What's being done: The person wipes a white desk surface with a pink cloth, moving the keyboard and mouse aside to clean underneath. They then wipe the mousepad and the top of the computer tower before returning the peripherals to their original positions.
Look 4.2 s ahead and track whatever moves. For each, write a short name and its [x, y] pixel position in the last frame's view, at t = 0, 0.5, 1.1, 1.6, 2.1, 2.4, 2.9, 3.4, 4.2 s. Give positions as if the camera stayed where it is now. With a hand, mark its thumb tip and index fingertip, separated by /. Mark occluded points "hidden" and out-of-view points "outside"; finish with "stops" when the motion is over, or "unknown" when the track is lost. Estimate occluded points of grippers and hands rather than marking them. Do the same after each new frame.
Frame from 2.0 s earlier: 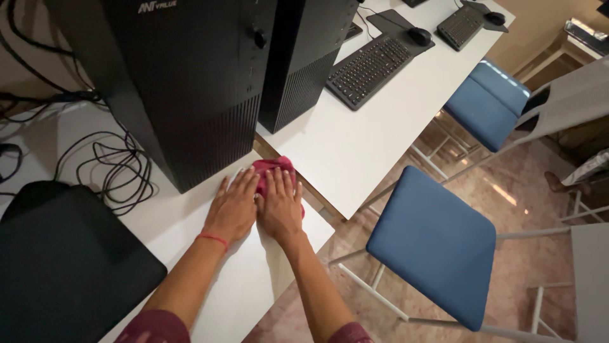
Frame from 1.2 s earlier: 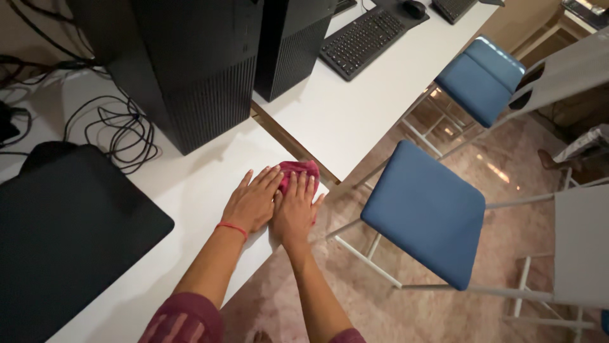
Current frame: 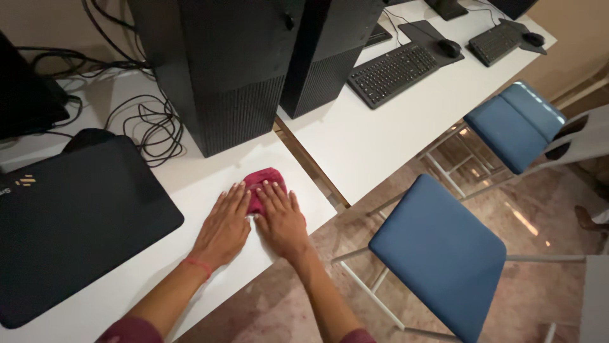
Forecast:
pink cloth: [264, 186] [291, 183] [268, 201] [248, 177] [240, 153] [244, 151] [267, 153] [288, 177] [244, 221]
left hand: [247, 219]/[246, 189] [274, 210]/[275, 184] [251, 230]/[248, 205] [234, 203]/[227, 177] [234, 181]/[224, 159] [238, 177]/[228, 155] [252, 178]/[252, 154] [274, 204]/[274, 177] [223, 257]/[225, 225]
right hand: [256, 216]/[260, 188] [281, 208]/[289, 183] [258, 229]/[264, 205] [242, 201]/[243, 176] [237, 178]/[237, 156] [241, 175]/[240, 153] [258, 176]/[264, 155] [278, 199]/[287, 176] [230, 252]/[241, 222]

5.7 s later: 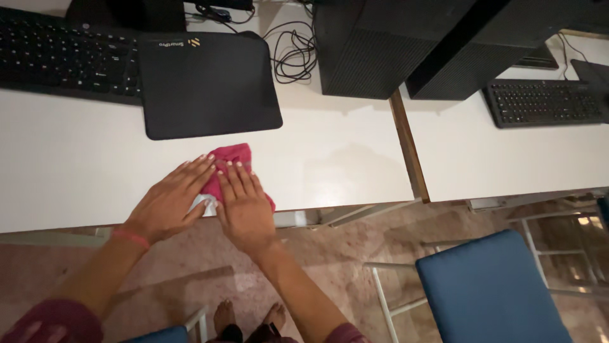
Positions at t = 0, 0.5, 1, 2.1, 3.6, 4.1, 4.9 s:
pink cloth: [229, 170] [263, 170] [354, 162] [335, 124] [355, 130] [310, 122] [340, 168]
left hand: [206, 202]/[211, 163] [249, 201]/[249, 164] [337, 191]/[337, 159] [320, 150]/[320, 125] [340, 154]/[340, 128] [301, 154]/[295, 119] [327, 203]/[325, 170]
right hand: [216, 203]/[223, 172] [254, 202]/[260, 170] [342, 189]/[351, 164] [326, 146]/[334, 125] [348, 153]/[353, 130] [302, 147]/[307, 122] [337, 196]/[338, 169]

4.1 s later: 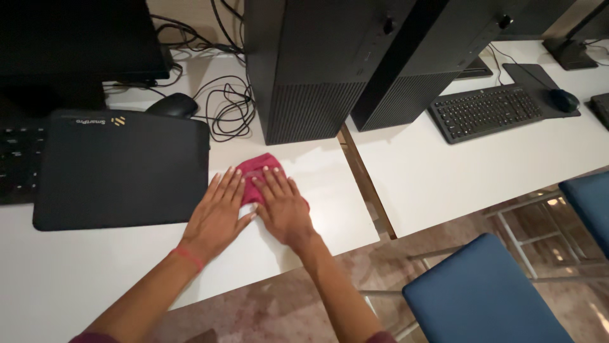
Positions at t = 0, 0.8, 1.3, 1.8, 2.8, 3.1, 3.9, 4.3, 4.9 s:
pink cloth: [259, 175] [300, 220] [345, 227] [271, 247] [165, 268] [181, 245] [193, 213] [191, 218] [100, 264]
black mousepad with logo: [124, 169] [124, 169] [124, 169] [124, 169] [106, 179] [111, 176] [151, 235] [144, 239] [144, 239]
left hand: [255, 213]/[242, 176] [293, 261]/[285, 225] [331, 270]/[329, 229] [246, 298]/[253, 253] [138, 247]/[151, 216] [147, 241]/[155, 215] [204, 277]/[205, 271] [109, 272]/[84, 246] [84, 269]/[53, 241]
right hand: [256, 204]/[256, 176] [302, 253]/[298, 222] [339, 255]/[340, 229] [265, 286]/[267, 251] [189, 275]/[186, 252] [203, 252]/[202, 230] [209, 231]/[210, 208] [182, 248]/[202, 215] [112, 303]/[111, 269]

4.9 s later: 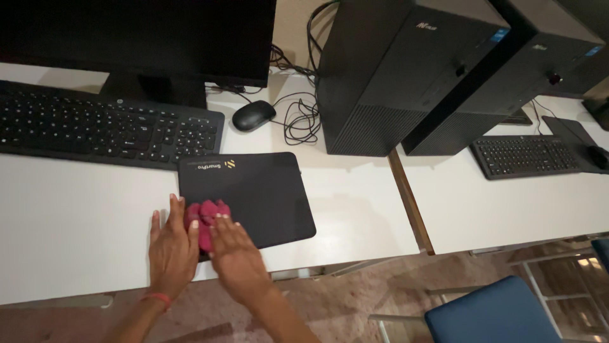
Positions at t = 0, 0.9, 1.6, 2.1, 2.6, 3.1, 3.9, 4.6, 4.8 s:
pink cloth: [207, 220] [218, 182] [268, 178] [215, 173] [183, 219] [248, 194] [282, 178] [195, 211] [194, 236]
left hand: [194, 222]/[175, 196] [189, 222]/[186, 204] [193, 218]/[180, 189] [184, 215]/[166, 185] [184, 217]/[166, 183] [194, 218]/[187, 190] [195, 218]/[187, 191] [198, 222]/[175, 183] [196, 222]/[175, 185]
right hand: [211, 253]/[213, 226] [211, 216]/[223, 185] [258, 195]/[274, 170] [202, 200]/[216, 171] [181, 255]/[176, 230] [253, 215]/[254, 189] [267, 193]/[289, 177] [194, 241]/[186, 217] [198, 268]/[191, 245]

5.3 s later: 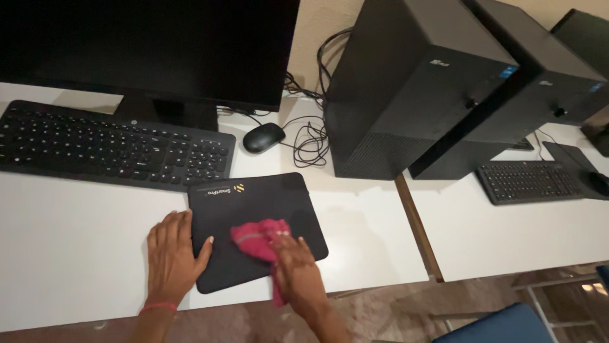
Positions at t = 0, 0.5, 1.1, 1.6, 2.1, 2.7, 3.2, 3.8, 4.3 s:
pink cloth: [264, 242] [294, 244] [303, 249] [376, 245] [392, 244] [331, 211] [292, 188] [288, 171] [290, 171]
black mousepad with logo: [256, 230] [257, 230] [270, 232] [351, 232] [361, 228] stops
left hand: [209, 237]/[188, 212] [210, 239]/[189, 223] [221, 237]/[215, 220] [311, 227]/[310, 207] [328, 225]/[326, 198] [311, 217]/[311, 193] [273, 210]/[273, 180] [263, 167]/[261, 133] [262, 145]/[259, 125]
right hand: [279, 262]/[272, 240] [298, 232]/[312, 234] [313, 231]/[325, 230] [389, 231]/[397, 231] [406, 228]/[417, 232] [335, 202]/[341, 197] [279, 205]/[283, 184] [272, 184]/[279, 163] [282, 186]/[282, 166]

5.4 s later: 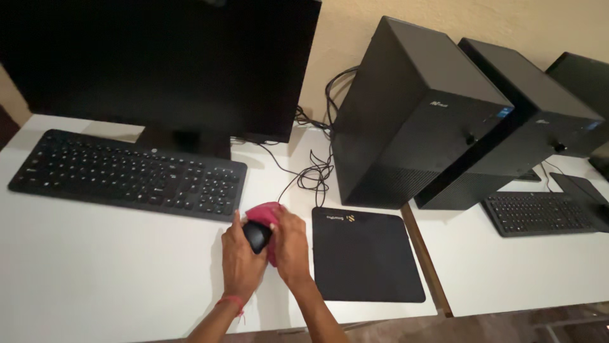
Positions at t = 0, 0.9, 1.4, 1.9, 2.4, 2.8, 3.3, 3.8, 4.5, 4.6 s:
pink cloth: [267, 219] [234, 250] [247, 231] [234, 243] [256, 237] [238, 242] [260, 236] [242, 235] [286, 257] [284, 253]
black wired mouse: [256, 234] [252, 238] [235, 255] [258, 234] [233, 253] [258, 233] [236, 252] [232, 257] [242, 245] [241, 242]
left hand: [267, 243]/[237, 211] [231, 266]/[204, 230] [244, 262]/[205, 230] [232, 260]/[204, 232] [242, 266]/[208, 231] [237, 263]/[207, 230] [245, 267]/[217, 230] [242, 270]/[216, 233] [247, 264]/[220, 238] [247, 261]/[219, 236]
right hand: [273, 225]/[274, 207] [236, 275]/[227, 258] [249, 237]/[255, 218] [232, 261]/[233, 241] [251, 253]/[261, 231] [233, 259]/[233, 237] [257, 249]/[267, 230] [249, 245]/[250, 225] [272, 277]/[292, 258] [270, 272]/[288, 252]

